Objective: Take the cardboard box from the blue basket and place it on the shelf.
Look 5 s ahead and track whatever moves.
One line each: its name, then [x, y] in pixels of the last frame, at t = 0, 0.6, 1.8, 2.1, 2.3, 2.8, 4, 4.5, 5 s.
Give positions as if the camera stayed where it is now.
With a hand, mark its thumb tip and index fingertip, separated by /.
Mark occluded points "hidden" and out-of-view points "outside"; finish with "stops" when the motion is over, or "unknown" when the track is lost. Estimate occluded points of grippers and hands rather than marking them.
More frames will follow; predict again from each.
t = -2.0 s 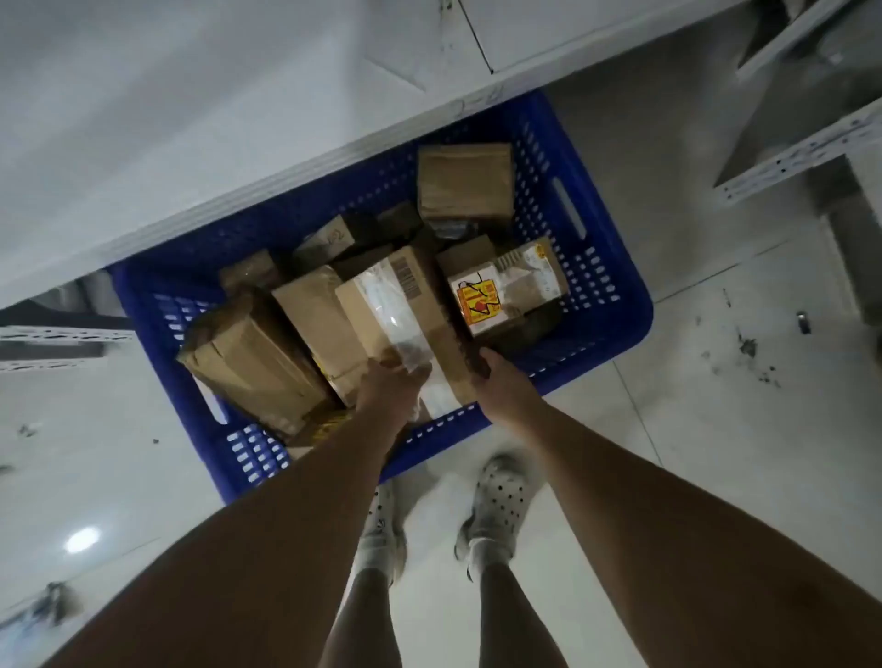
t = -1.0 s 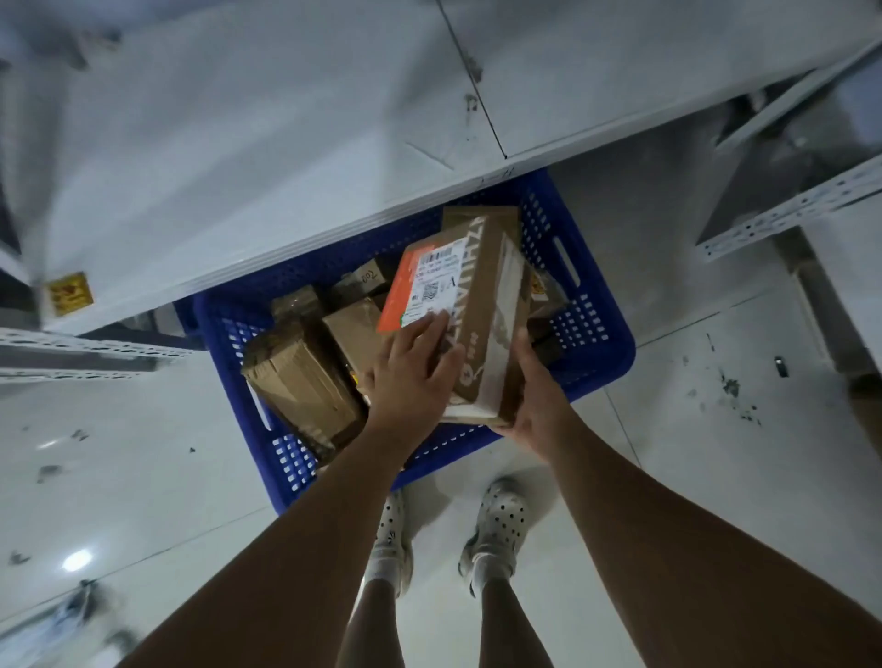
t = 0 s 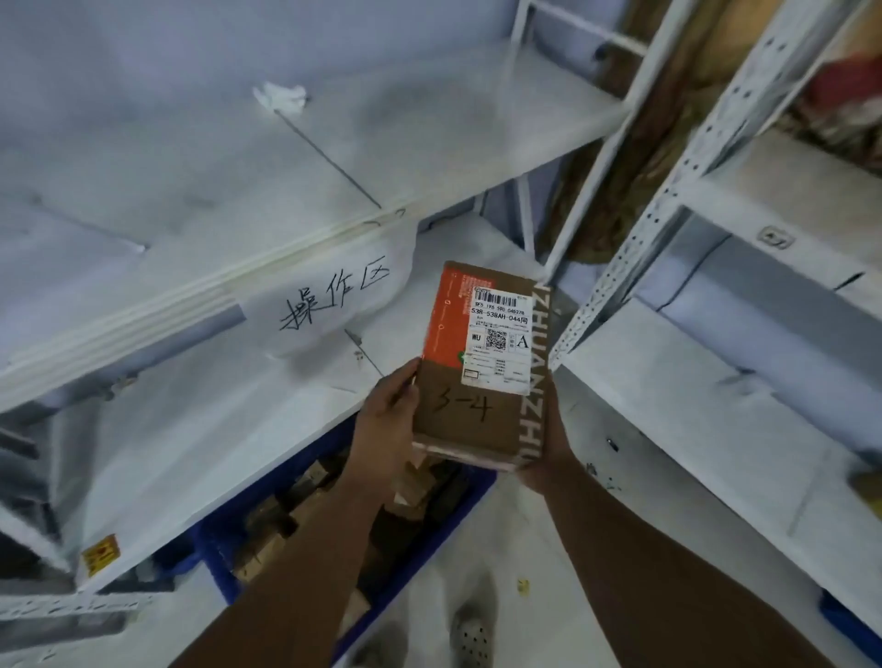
cardboard box with orange panel: [482, 365] [792, 251] hidden hidden hidden hidden hidden hidden hidden
left hand: [413, 383]/[430, 360] [699, 224]/[710, 241] unknown
right hand: [535, 373]/[491, 375] [877, 286]/[770, 283] unknown

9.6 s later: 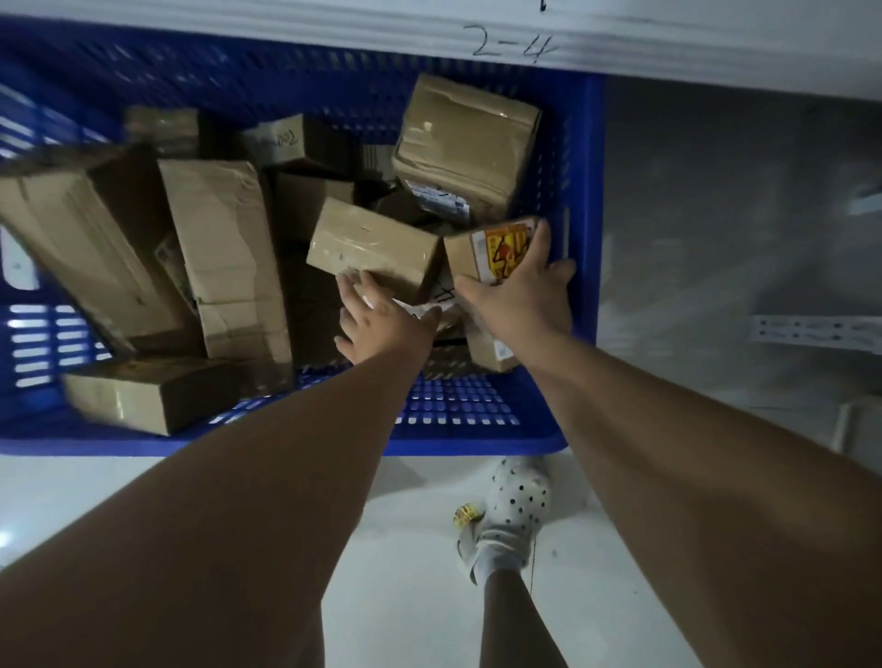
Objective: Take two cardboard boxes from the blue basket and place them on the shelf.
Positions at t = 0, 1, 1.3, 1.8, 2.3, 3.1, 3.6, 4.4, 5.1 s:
small cardboard box with yellow sticker: [499, 289] [486, 334] [484, 323] [500, 321] [729, 46] hidden hidden hidden hidden
small cardboard box with torn 3-4 label: [375, 251] [384, 236] [376, 220] [440, 91] hidden hidden hidden hidden hidden
left hand: [438, 302]/[358, 269] [426, 257]/[421, 174] [377, 215]/[337, 151] [417, 268]/[340, 150] unknown
right hand: [456, 278]/[543, 218] [448, 327]/[519, 257] [440, 307]/[533, 246] [482, 231]/[606, 228] unknown

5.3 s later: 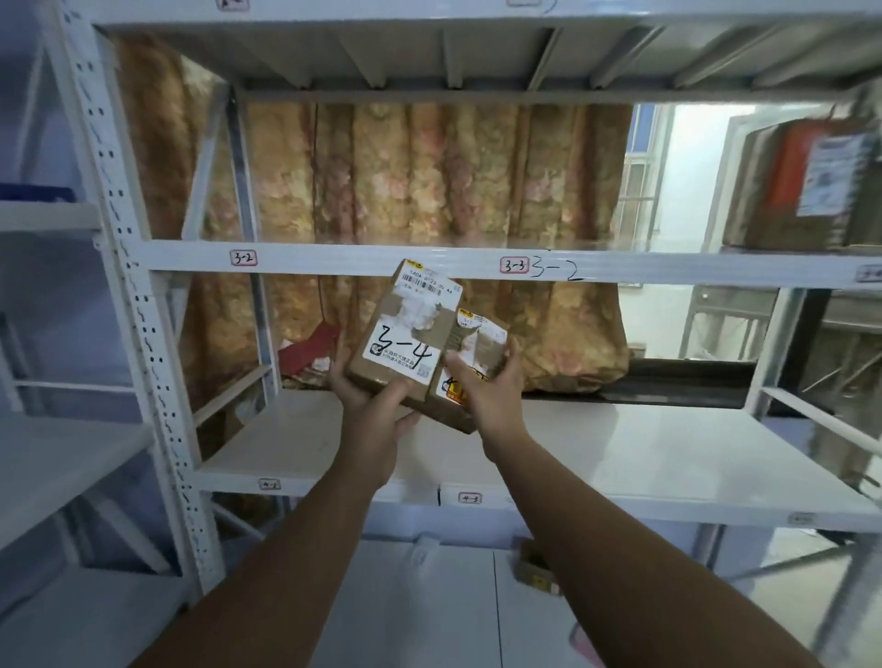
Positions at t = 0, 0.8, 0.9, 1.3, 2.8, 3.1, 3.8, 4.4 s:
small cardboard box with yellow sticker: [466, 369] [547, 262] [536, 244] [482, 198] outside outside outside hidden
small cardboard box with torn 3-4 label: [407, 331] [481, 230] [471, 209] [412, 167] outside outside [443, 30] [354, 160]
left hand: [405, 379]/[362, 349] [446, 252]/[441, 242] [453, 232]/[427, 213] [428, 225]/[352, 163] outside outside [470, 68]/[400, 22] [397, 209]/[322, 178]
right hand: [445, 352]/[506, 332] [496, 266]/[591, 221] [481, 252]/[581, 204] [442, 217]/[538, 159] outside outside outside [362, 146]/[397, 128]

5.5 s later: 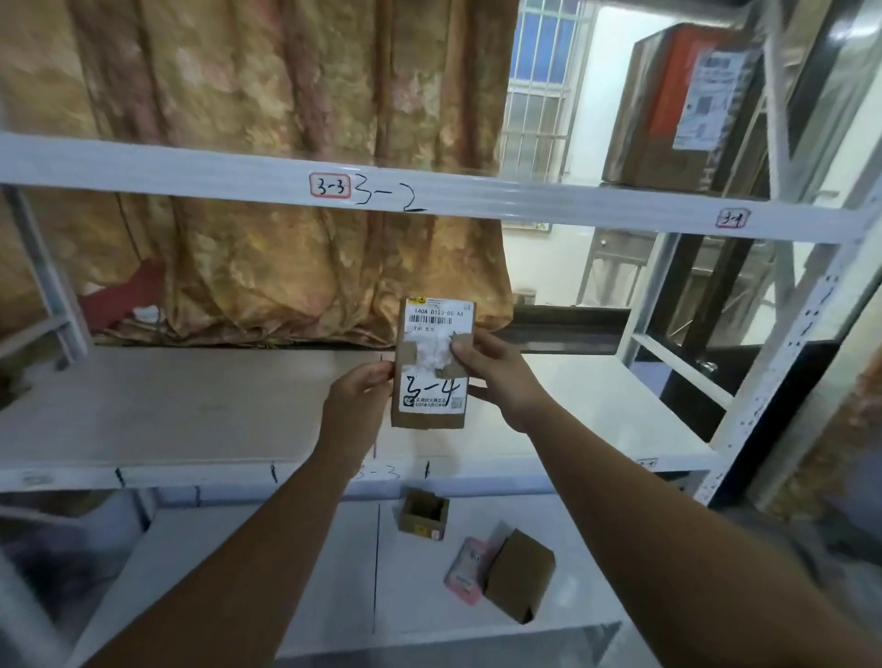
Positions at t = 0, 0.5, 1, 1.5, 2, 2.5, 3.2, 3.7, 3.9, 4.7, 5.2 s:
small cardboard box with torn 3-4 label: [433, 362] [522, 281] [548, 151] [702, 80] [804, 140] [754, 146] [759, 144] [762, 144] [762, 144] hidden hidden
left hand: [397, 379]/[413, 366] [482, 312]/[480, 286] [503, 198]/[506, 158] [654, 137]/[653, 90] [672, 171]/[671, 173] [653, 168]/[652, 161] [659, 162]/[648, 150] [640, 171]/[648, 119] [611, 172]/[610, 120] [324, 388]/[294, 308] outside
right hand: [452, 344]/[450, 331] [514, 292]/[525, 254] [555, 165]/[558, 150] [644, 105]/[760, 70] [759, 145]/[849, 137] [723, 152]/[774, 149] [762, 136]/[810, 117] [676, 160]/[692, 136] [631, 164]/[633, 139] [390, 319]/[383, 265] outside

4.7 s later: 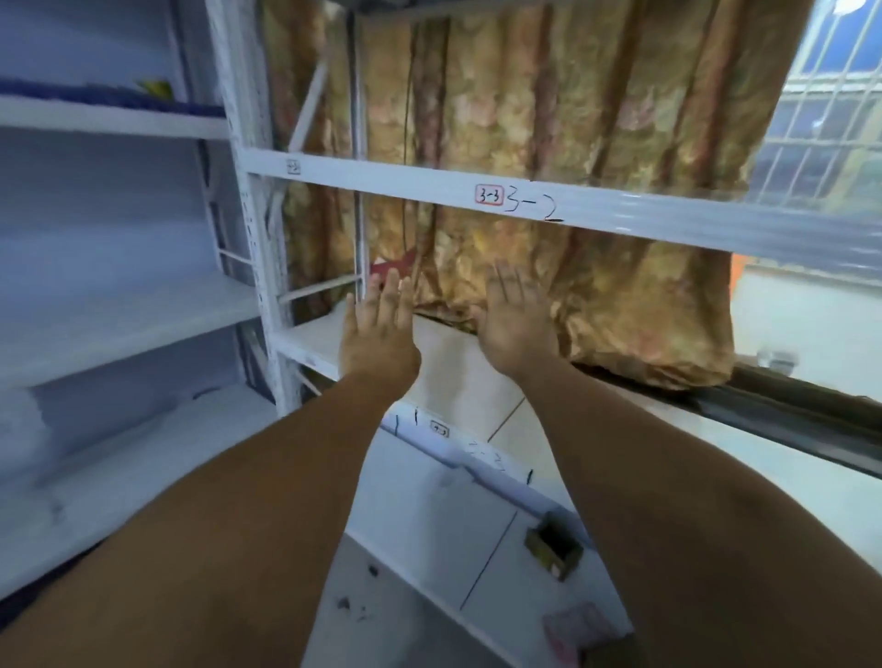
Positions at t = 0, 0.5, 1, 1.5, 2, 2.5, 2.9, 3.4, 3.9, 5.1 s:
long cardboard box marked 3-3: hidden hidden outside outside outside outside outside outside outside [23, 514]
left hand: [406, 338]/[400, 274] [77, 431]/[63, 373] outside outside outside outside outside outside outside outside
right hand: [474, 304]/[487, 259] [157, 393]/[178, 347] outside outside outside outside outside outside outside outside/[26, 453]

